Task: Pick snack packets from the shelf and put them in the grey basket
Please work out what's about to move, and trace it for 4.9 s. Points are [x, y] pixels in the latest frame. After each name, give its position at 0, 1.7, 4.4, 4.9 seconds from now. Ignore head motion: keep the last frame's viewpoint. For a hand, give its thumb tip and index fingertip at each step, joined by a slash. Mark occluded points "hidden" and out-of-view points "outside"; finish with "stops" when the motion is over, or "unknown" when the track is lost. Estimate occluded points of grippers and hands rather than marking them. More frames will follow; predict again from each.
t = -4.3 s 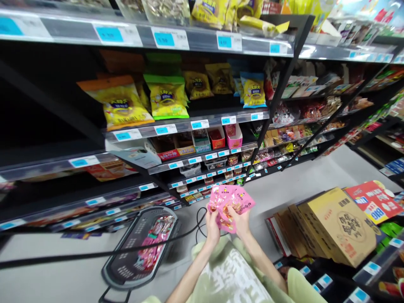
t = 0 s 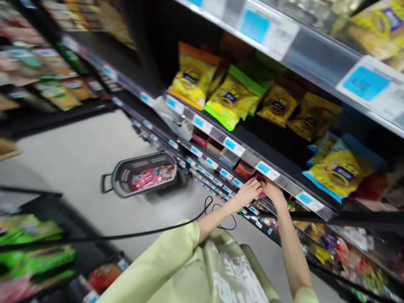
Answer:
bunch of pink snack packets: hidden [73, 171] [100, 180] [95, 183]
left hand: [257, 194]/[260, 194] [89, 215]/[97, 213] [111, 186]/[114, 189] [105, 190]/[108, 192]
right hand: [262, 182]/[260, 181] [133, 189]/[134, 186] [108, 179]/[109, 181] [144, 176]/[143, 171]

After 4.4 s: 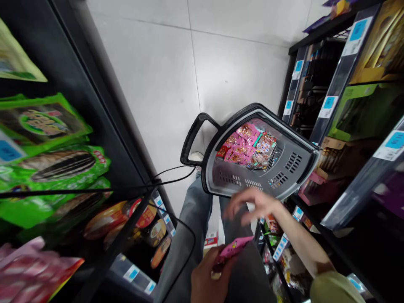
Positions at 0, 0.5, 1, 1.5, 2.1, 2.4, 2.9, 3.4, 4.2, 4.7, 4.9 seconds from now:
bunch of pink snack packets: [232, 249] [215, 233] [212, 254] [227, 249] [225, 242] [220, 247] [226, 259] [229, 262] [248, 251] [248, 257] [238, 238]
left hand: [233, 253]/[229, 246] [218, 244]/[215, 235] unknown
right hand: [234, 211]/[227, 203] [246, 146]/[251, 133] [228, 243]/[212, 250] [236, 146]/[249, 132] [234, 147]/[233, 132] [236, 147]/[233, 135] [241, 153]/[237, 141] [259, 191]/[258, 181] [251, 238]/[242, 232] [244, 251]/[238, 237] [262, 168]/[260, 160]

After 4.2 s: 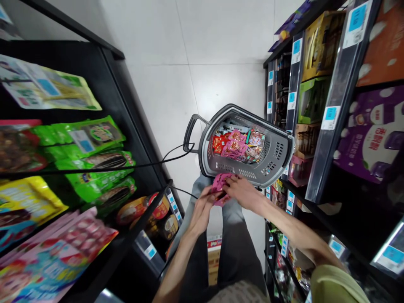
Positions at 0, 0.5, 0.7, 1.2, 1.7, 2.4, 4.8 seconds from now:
bunch of pink snack packets: [221, 189] [219, 191] [217, 189] [218, 186] [243, 254] hidden hidden
left hand: [214, 195]/[224, 194] [217, 195]/[219, 193] [211, 195]/[214, 194] [214, 193]/[216, 192] [252, 279]/[236, 239] unknown
right hand: [231, 194]/[225, 191] [222, 195]/[217, 185] [241, 148]/[240, 144] [242, 149]/[242, 146] [336, 210]/[332, 184] unknown

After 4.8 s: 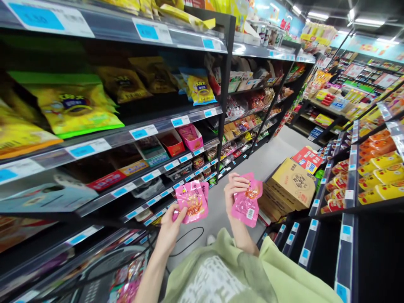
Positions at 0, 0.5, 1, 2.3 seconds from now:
right hand: [241, 180]/[244, 175] [208, 185]/[219, 180] [221, 180]/[223, 177] [230, 180]/[229, 179]

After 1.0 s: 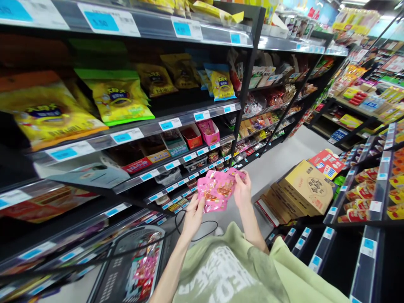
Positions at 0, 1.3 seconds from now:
right hand: [238, 175]/[241, 173] [246, 177]/[245, 175]

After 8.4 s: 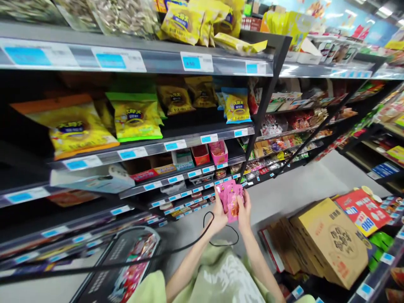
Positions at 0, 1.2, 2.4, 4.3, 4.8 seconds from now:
bunch of pink snack packets: [230, 199] [241, 168] [243, 151] [219, 152] hidden
left hand: [237, 209]/[220, 187] [237, 165]/[233, 162] [223, 155]/[214, 160] [224, 157]/[217, 161] [222, 149]/[214, 155]
right hand: [239, 196]/[243, 188] [239, 171]/[238, 168] [243, 155]/[243, 149] [222, 152]/[218, 147] [220, 146]/[218, 147]

